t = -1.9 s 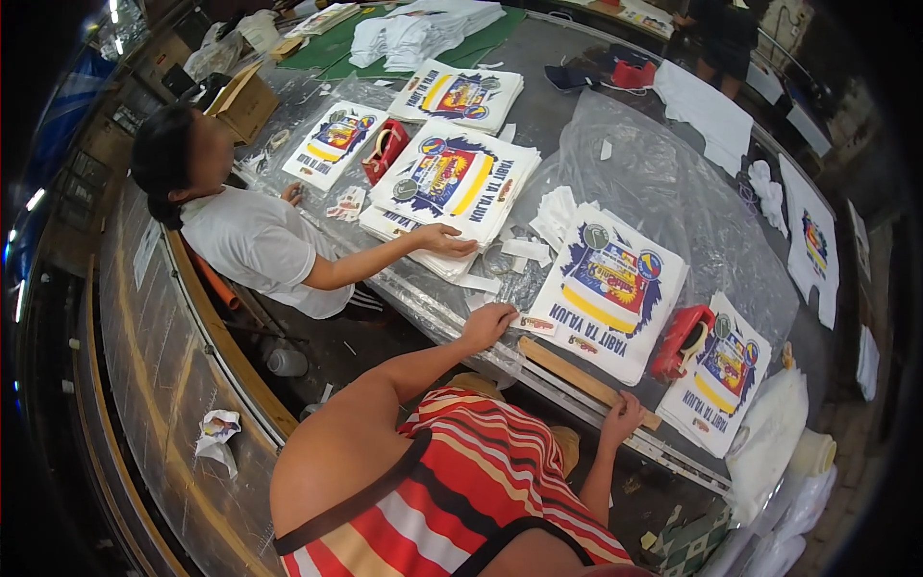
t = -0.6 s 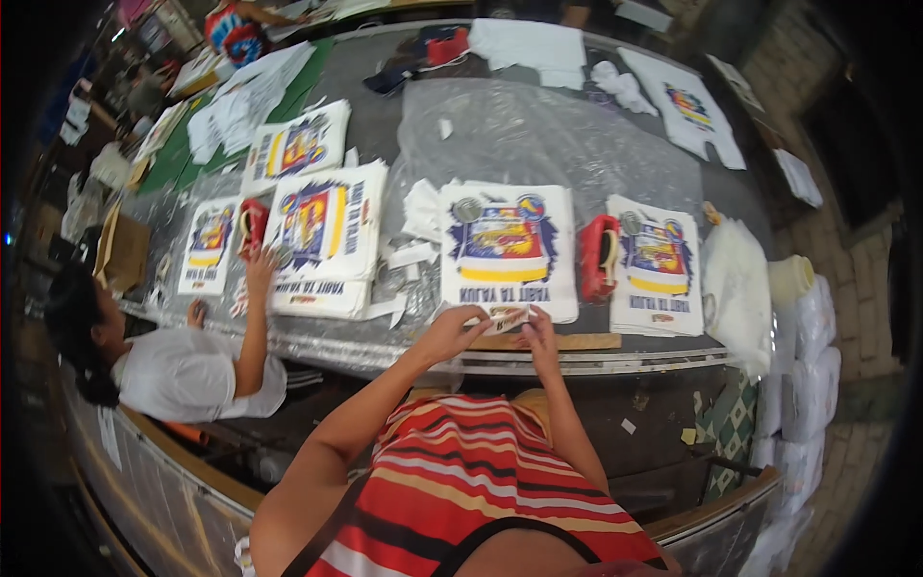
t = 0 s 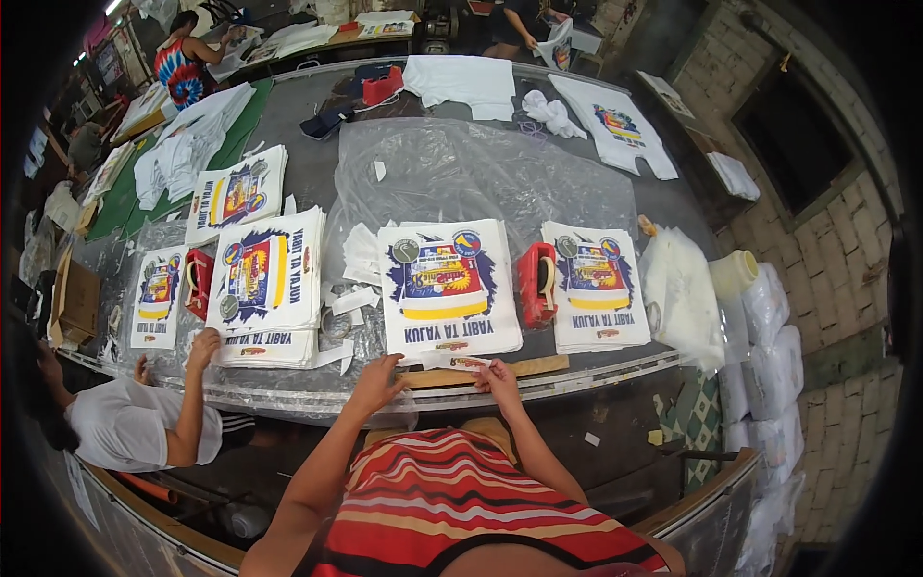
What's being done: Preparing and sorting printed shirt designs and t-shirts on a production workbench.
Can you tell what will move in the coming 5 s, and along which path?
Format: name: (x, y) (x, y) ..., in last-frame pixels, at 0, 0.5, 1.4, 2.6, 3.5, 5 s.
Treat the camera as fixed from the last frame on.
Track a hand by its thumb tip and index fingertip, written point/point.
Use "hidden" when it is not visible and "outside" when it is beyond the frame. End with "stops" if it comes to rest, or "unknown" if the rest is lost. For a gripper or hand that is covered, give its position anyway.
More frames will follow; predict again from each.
small printed logo strip: (469, 364) (490, 354) (485, 358) (485, 365) (458, 345) (451, 348)
left hand: (408, 383)/(402, 356) (406, 381)/(403, 365) (387, 378)/(386, 370) (404, 396)/(403, 388) (433, 349)/(426, 339) (431, 349)/(428, 340)
right hand: (481, 365)/(483, 372) (506, 358)/(504, 362) (502, 366)/(501, 369) (503, 370)/(501, 371) (467, 339)/(473, 346) (468, 346)/(473, 347)

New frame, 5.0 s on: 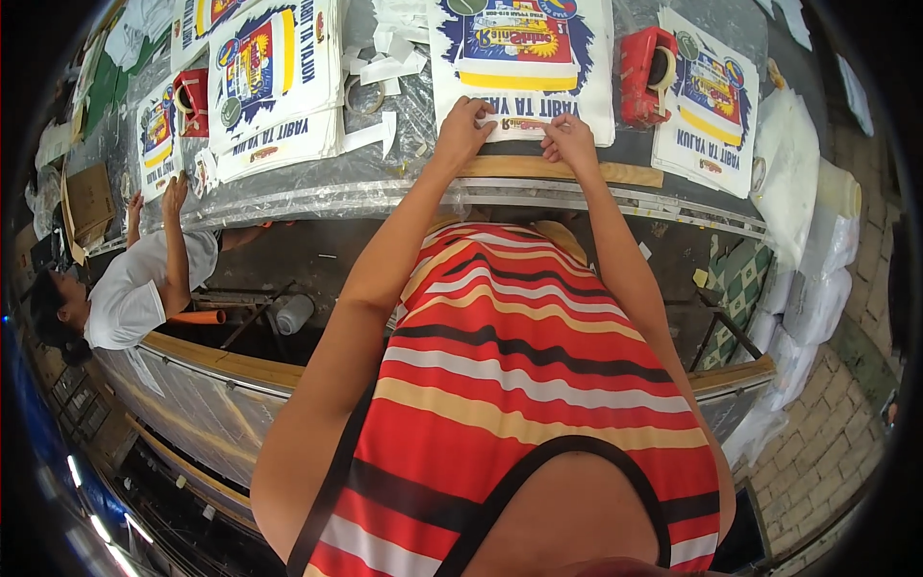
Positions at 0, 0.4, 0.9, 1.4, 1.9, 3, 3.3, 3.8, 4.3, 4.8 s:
left hand: (494, 125)/(491, 113) (492, 129)/(493, 116) (489, 131)/(499, 119) (535, 159)/(531, 131) (542, 174)/(532, 130) (542, 171)/(528, 130) stops
right hand: (542, 127)/(549, 129) (541, 127)/(547, 127) (538, 128)/(551, 121) (573, 125)/(576, 120) (654, 110)/(658, 110) (656, 119)/(668, 120) (658, 133)/(666, 123) (561, 134)/(565, 121) (554, 128)/(564, 114) (661, 103)/(667, 100)

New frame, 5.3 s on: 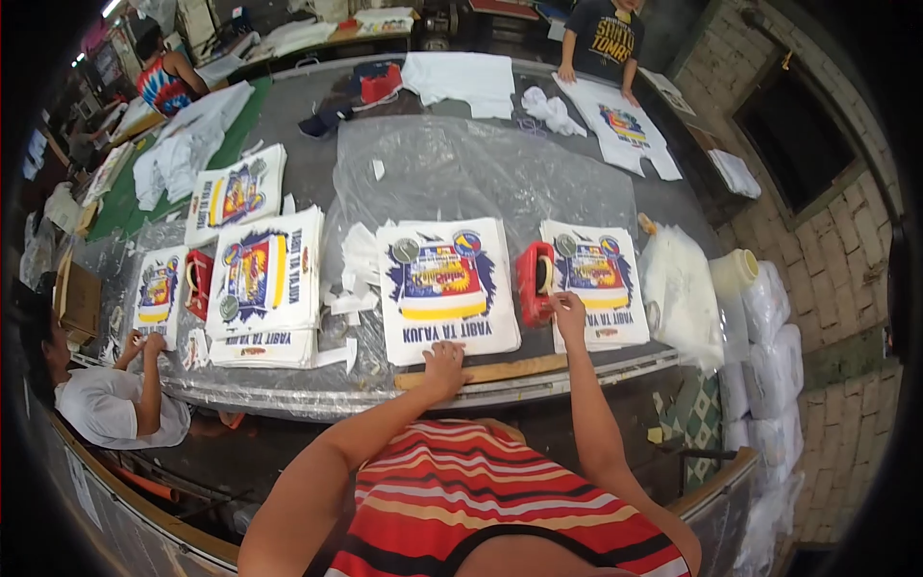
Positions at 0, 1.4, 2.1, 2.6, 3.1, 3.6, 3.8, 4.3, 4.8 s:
large printed shirt design sheet: (446, 288) (446, 288) (446, 288) (446, 288) (453, 287) (424, 284) (419, 291) (469, 376) (596, 262)
small printed logo strip: (456, 346) (455, 344) hidden hidden (456, 348) (422, 346) (430, 354) (541, 376) (607, 337)
left hand: (473, 378)/(460, 346) (474, 374)/(457, 343) (479, 373)/(464, 344) (482, 377)/(468, 348) (417, 336)/(400, 323) (371, 331)/(364, 333) (372, 346)/(368, 348) (524, 423)/(516, 398) (557, 331)/(551, 328)
right hand: (553, 297)/(557, 296) (545, 336)/(551, 327) (432, 343)/(432, 340) (434, 345)/(446, 336) (519, 333)/(526, 339) (676, 269)/(667, 266) (615, 297)/(606, 296) (533, 344)/(517, 343) (639, 331)/(633, 330)

